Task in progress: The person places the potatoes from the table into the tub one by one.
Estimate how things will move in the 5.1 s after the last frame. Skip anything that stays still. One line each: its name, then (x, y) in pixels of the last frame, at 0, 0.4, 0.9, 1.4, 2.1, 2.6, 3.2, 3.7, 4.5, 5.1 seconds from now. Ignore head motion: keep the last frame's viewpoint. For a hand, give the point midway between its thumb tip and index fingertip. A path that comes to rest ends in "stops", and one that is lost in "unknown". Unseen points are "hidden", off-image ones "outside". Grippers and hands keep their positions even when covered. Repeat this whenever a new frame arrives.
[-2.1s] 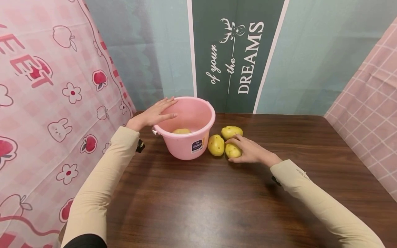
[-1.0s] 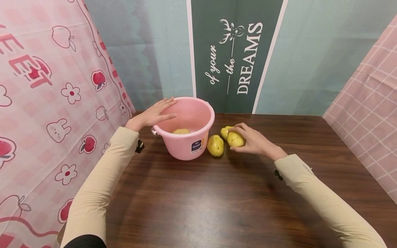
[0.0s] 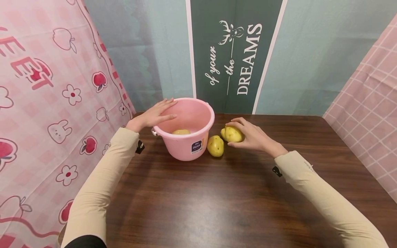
yellow potato: (234, 134) (233, 130) (233, 121) (232, 117) (228, 113) (225, 114) (221, 113) (218, 113) (211, 113) (207, 113)
right hand: (232, 135) (231, 132) (231, 122) (231, 118) (226, 114) (223, 114) (219, 114) (216, 113) (209, 113) (204, 114)

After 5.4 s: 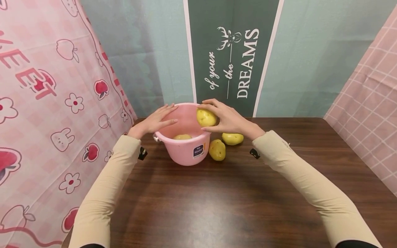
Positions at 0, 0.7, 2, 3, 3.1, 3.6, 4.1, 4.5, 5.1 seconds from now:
yellow potato: (207, 118) (202, 120) (193, 135) stops
right hand: (204, 118) (204, 119) (235, 127) (234, 137) stops

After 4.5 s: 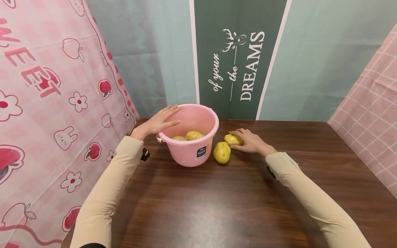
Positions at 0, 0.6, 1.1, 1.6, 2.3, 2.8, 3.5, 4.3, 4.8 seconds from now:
oblong yellow potato: (234, 140) (233, 140) (234, 140) (236, 131) (232, 126) (234, 121) (233, 110) (230, 105) (226, 106)
right hand: (235, 140) (234, 140) (235, 140) (237, 131) (234, 126) (235, 120) (234, 109) (231, 103) (226, 105)

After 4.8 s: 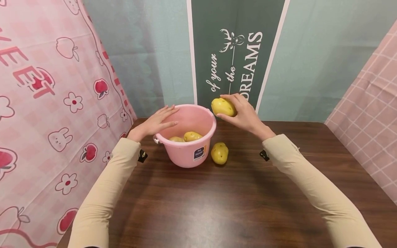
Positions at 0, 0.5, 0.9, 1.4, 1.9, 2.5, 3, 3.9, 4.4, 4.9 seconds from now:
oblong yellow potato: (223, 107) (217, 110) (212, 114) (208, 116) (206, 117) (203, 119) (202, 121) (193, 137) stops
right hand: (224, 106) (217, 109) (211, 114) (207, 117) (206, 117) (202, 119) (201, 120) (217, 119) (223, 124) (225, 135)

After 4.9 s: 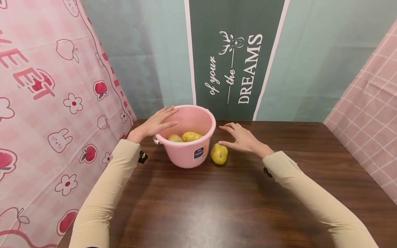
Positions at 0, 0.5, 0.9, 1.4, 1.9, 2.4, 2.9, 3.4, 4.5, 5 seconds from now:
yellow potato with dark spots: (219, 154) (219, 154) (219, 154) (219, 154) (219, 154) (219, 155) (221, 151) (223, 144) (225, 136) (225, 132)
right hand: (224, 136) (221, 145) (220, 150) (220, 155) (220, 155) (220, 155) (221, 151) (224, 145) (227, 137) (227, 134)

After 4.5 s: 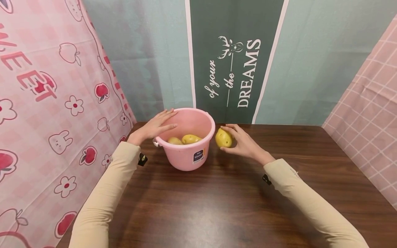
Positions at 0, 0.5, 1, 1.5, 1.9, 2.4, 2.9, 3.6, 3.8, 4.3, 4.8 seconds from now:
yellow potato with dark spots: (224, 138) (224, 135) (225, 132) (226, 130) (226, 128) (226, 126) (226, 125) (223, 119) (223, 118) (218, 117) (211, 116)
right hand: (226, 139) (226, 136) (227, 134) (228, 131) (228, 129) (228, 127) (228, 126) (224, 120) (224, 119) (219, 117) (211, 117)

